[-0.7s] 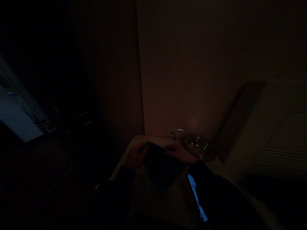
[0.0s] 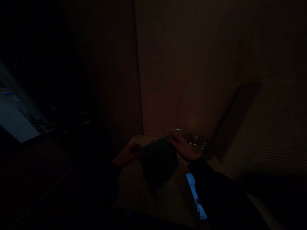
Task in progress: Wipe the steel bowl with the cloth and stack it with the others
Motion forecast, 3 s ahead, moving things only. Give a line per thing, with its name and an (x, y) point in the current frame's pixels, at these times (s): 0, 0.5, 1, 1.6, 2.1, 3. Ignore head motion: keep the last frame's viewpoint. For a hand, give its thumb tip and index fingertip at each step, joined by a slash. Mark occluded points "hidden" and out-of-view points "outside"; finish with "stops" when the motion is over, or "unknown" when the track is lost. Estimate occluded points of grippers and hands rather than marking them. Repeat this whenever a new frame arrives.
dark green cloth: (159, 161) (152, 161) (157, 176) (158, 182) (157, 183) (159, 182)
left hand: (144, 152)/(142, 150) (141, 140)/(141, 142) (144, 160)/(145, 158) (141, 196)/(146, 191) (140, 177)/(138, 172) (155, 188)/(154, 179)
right hand: (166, 139)/(165, 139) (170, 145)/(167, 144) (172, 158)/(167, 158) (177, 188)/(173, 189) (172, 187)/(167, 184) (171, 194)/(166, 194)

